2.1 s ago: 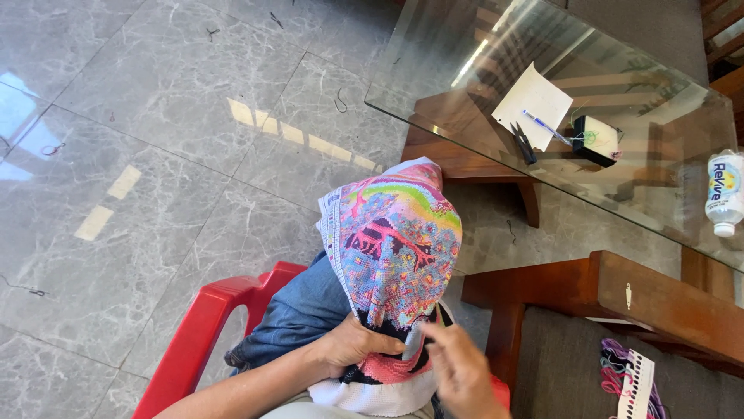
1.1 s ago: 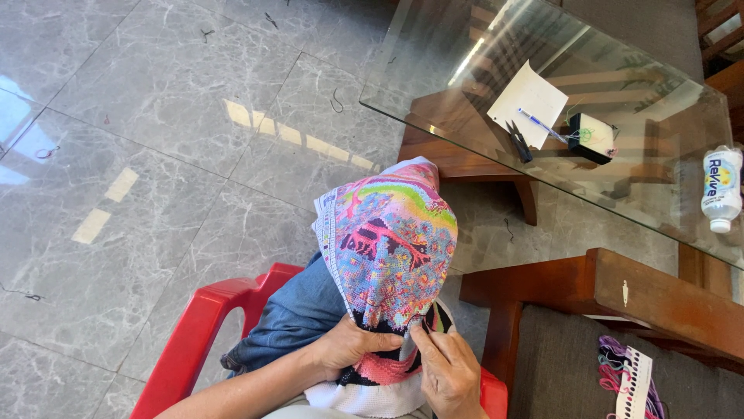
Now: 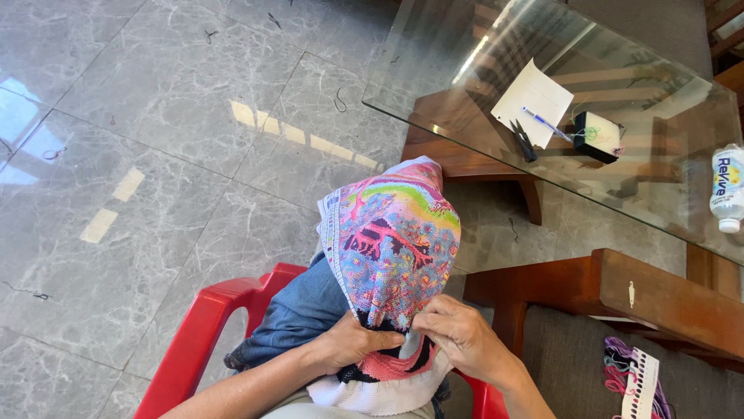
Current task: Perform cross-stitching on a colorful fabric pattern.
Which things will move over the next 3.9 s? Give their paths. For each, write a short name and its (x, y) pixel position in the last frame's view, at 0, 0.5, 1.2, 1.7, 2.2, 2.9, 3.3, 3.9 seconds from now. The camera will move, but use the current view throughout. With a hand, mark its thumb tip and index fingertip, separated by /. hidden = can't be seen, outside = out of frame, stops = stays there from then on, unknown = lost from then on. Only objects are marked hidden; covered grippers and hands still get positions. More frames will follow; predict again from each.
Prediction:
left hand: (406, 338)/(413, 313) (406, 337)/(414, 313) (409, 357)/(418, 322) (402, 349)/(414, 315) (400, 351)/(411, 322) (403, 355)/(413, 323) (408, 348)/(415, 319) (404, 329)/(411, 313)
right hand: (419, 327)/(412, 332) (416, 329)/(415, 322) (412, 340)/(407, 332) unknown

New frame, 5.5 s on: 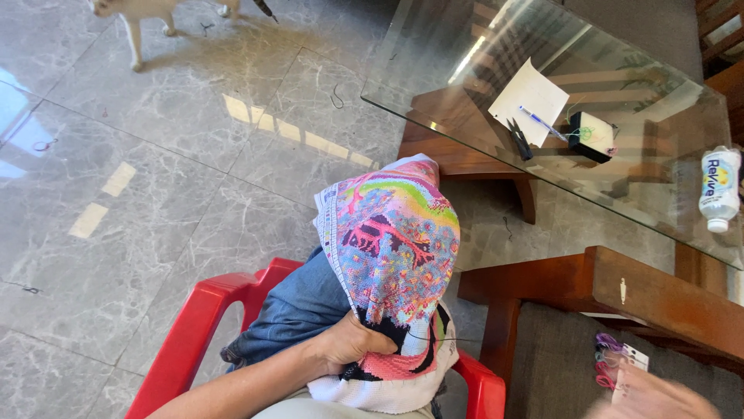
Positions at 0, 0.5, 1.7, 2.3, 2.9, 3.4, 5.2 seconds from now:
needle with black thread: hidden (400, 331) (410, 331) (408, 329) (415, 333) (414, 334) (443, 347)
right hand: (669, 380)/(586, 351) (407, 359)/(406, 335) (421, 343)/(417, 330) (419, 340)/(415, 329) (424, 338)/(423, 332) (424, 338)/(421, 336) (445, 356)/(442, 351)

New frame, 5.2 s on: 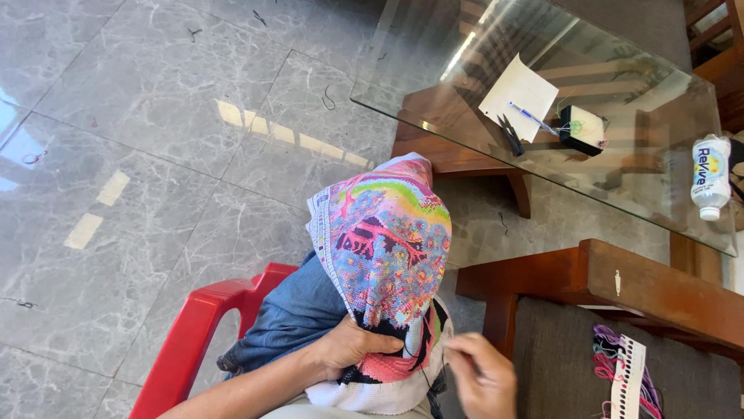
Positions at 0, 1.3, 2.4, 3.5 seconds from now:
needle with black thread: (443, 346) (410, 328) (405, 329) (420, 325)
right hand: (446, 354)/(442, 349) (425, 336)/(416, 326) (417, 328)/(408, 331) (424, 337)/(418, 313)

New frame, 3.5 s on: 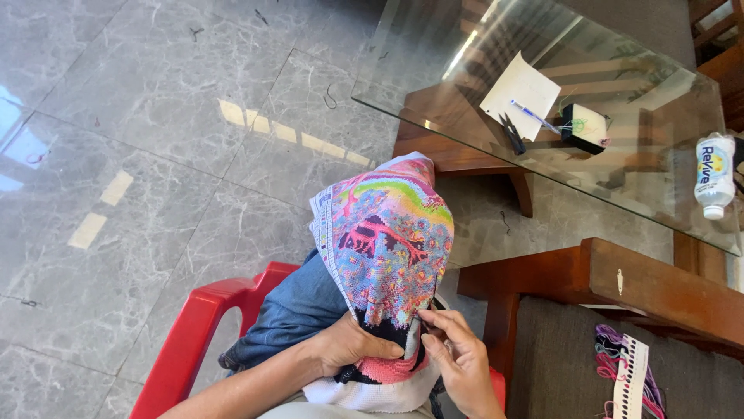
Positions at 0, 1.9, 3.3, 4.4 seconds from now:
needle with black thread: (421, 325) hidden (410, 334) (408, 338)
left hand: (404, 353)/(414, 317) (399, 354)/(408, 324) (402, 357)/(410, 322) (402, 334)/(407, 325)

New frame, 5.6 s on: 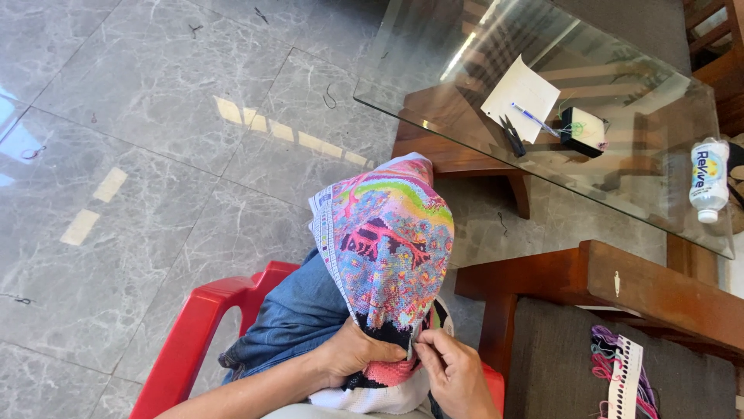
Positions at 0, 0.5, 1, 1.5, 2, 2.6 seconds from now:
needle with black thread: (412, 339) (402, 330) (448, 206) (460, 315) (409, 328) (407, 327)
left hand: (408, 355)/(410, 321) (409, 355)/(411, 320) (397, 359)/(404, 323) (400, 337)/(404, 313) stops
right hand: (419, 346)/(421, 345) (405, 336)/(407, 328) (493, 186)/(489, 193) (473, 305)/(468, 308) (420, 338)/(414, 327) (420, 338)/(412, 326)

